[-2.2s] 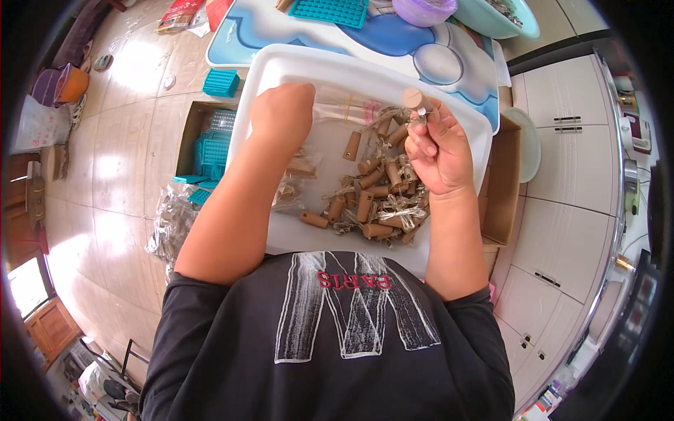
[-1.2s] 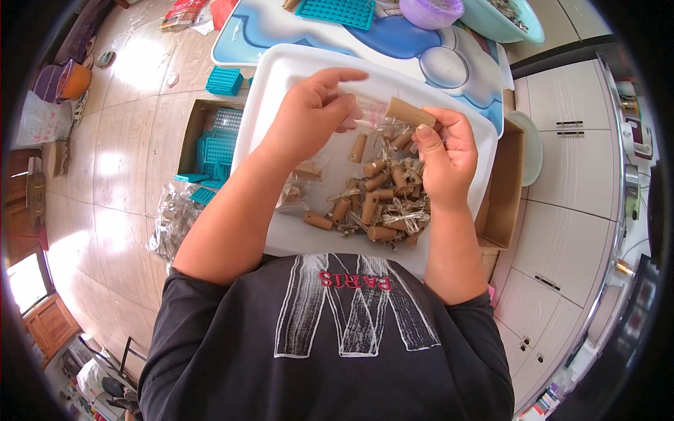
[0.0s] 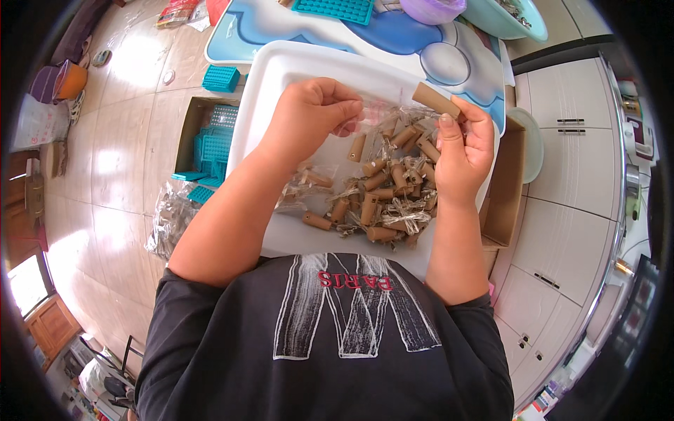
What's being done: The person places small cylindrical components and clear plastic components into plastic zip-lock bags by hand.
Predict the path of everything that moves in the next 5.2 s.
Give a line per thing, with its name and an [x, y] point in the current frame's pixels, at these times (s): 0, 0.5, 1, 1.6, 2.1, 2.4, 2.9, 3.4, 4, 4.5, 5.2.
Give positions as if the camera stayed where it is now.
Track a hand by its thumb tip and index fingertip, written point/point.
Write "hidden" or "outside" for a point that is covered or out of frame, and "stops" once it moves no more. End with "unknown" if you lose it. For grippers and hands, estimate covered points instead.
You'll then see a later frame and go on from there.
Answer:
brown cylinder with metal clip: [436, 101] [419, 103] [398, 119] [382, 136] [358, 139] [364, 145] [359, 140] [351, 142] [366, 131] stops
small clear plastic bag: [371, 116] [367, 114] [371, 117] [369, 153] [369, 147] [376, 147] [367, 146] [361, 135] [380, 132] [382, 152] [380, 129]
left hand: [356, 103]/[355, 101] [363, 104]/[359, 105] [377, 129]/[371, 120] [386, 134]/[383, 139] [379, 110]/[384, 124] [381, 117]/[385, 131] [379, 115]/[381, 125] [368, 95]/[378, 108] [375, 106]/[379, 107] [387, 133]/[393, 129] [368, 104]/[372, 100]
right hand: [445, 116]/[453, 100] [428, 118]/[441, 101] [413, 124]/[413, 111] [390, 141]/[387, 125] [392, 127]/[388, 119] [414, 120]/[414, 121] [387, 134]/[388, 133] [371, 139]/[373, 123] [398, 122]/[398, 114] [399, 118]/[403, 121] [406, 115]/[403, 116]

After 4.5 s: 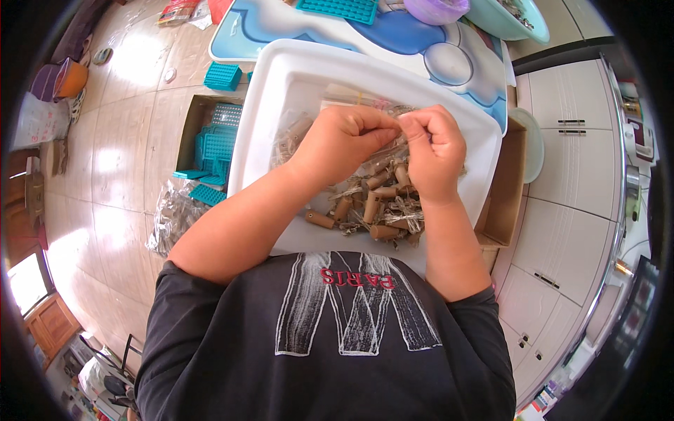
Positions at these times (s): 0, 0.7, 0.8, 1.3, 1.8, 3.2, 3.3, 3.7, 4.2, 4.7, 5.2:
small clear plastic bag: [385, 151] [383, 128] [383, 128] [387, 130] [380, 131] hidden hidden hidden hidden hidden hidden
brown cylinder with metal clip: [359, 151] [359, 151] [359, 151] [359, 151] hidden [395, 117] [392, 116] [382, 114] [392, 123] [413, 106] [408, 111]
left hand: [391, 132]/[396, 128] [372, 103]/[376, 99] [373, 105]/[377, 101] [372, 103]/[380, 102] [369, 114]/[374, 107] [391, 110]/[385, 80] [397, 126]/[391, 96] [396, 125]/[391, 114] [388, 106]/[392, 121] [341, 77]/[324, 75] [330, 98]/[325, 87]
right hand: [403, 117]/[407, 120] [409, 114]/[406, 116] [405, 116]/[403, 117] [413, 116]/[410, 114] [395, 116]/[389, 120] [428, 109]/[419, 118] [434, 108]/[425, 115] [447, 106]/[444, 111] [402, 129]/[401, 121] [425, 116]/[425, 105] [424, 119]/[421, 104]

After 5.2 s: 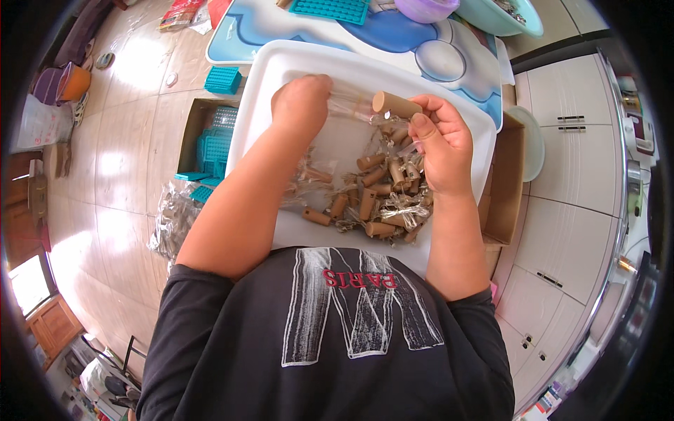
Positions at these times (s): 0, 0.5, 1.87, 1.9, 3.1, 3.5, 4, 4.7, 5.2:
brown cylinder with metal clip: [397, 105] [409, 95] [380, 121] [380, 123] [380, 124] [375, 117] [360, 131] [364, 133] [382, 117]
small clear plastic bag: hidden [336, 93] [359, 124] [359, 126] [364, 141] [367, 135] [363, 136] [374, 130] [386, 121]
left hand: [326, 98]/[322, 87] [323, 82]/[321, 78] [360, 124]/[358, 113] [361, 126]/[359, 116] [374, 131]/[369, 136] [373, 110]/[378, 124] [366, 107]/[372, 118] [365, 108]/[379, 110] [367, 102]/[370, 114]
right hand: [416, 114]/[412, 100] [422, 108]/[425, 94] [396, 126]/[395, 117] [395, 127]/[394, 117] [390, 129]/[388, 119] [396, 118]/[391, 106] [382, 125]/[377, 115] [381, 122]/[379, 115] [402, 113]/[400, 112]

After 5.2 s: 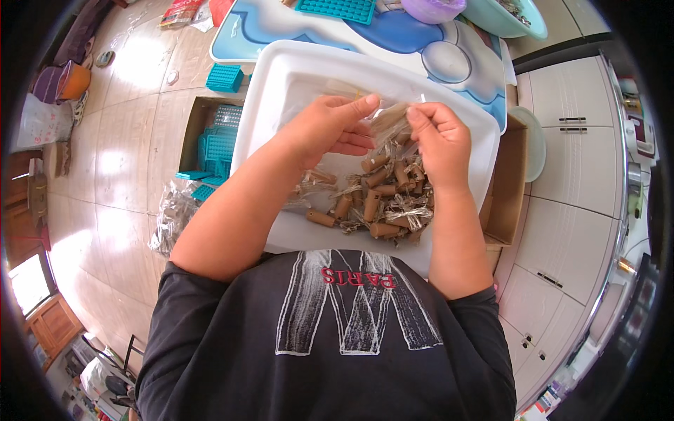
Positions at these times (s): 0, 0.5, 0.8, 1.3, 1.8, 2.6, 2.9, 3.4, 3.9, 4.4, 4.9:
brown cylinder with metal clip: [388, 118] [385, 126] [370, 128] [368, 123] [372, 133] [378, 148] [371, 135] [369, 130] [368, 124] [373, 129] [378, 131]
small clear plastic bag: [391, 122] [389, 120] [377, 123] [380, 114] [384, 130] [390, 141] [382, 130] [389, 143] [378, 122] [383, 124] [388, 128]
left hand: [371, 103]/[375, 114] [381, 104]/[378, 109] [382, 112]/[379, 114] [370, 98]/[373, 103] [379, 101]/[382, 101] [392, 125]/[397, 122] [382, 108]/[389, 106] [395, 121]/[399, 117] [371, 93]/[375, 90] [373, 102]/[375, 99] [372, 99]/[378, 100]
right hand: [407, 114]/[405, 113] [411, 113]/[408, 110] [393, 125]/[392, 112] [419, 102]/[412, 104] [408, 111]/[398, 113] [420, 105]/[423, 110] [442, 102]/[443, 105] [404, 110]/[409, 114] [465, 95]/[458, 92] [404, 112]/[400, 108] [408, 113]/[403, 109]

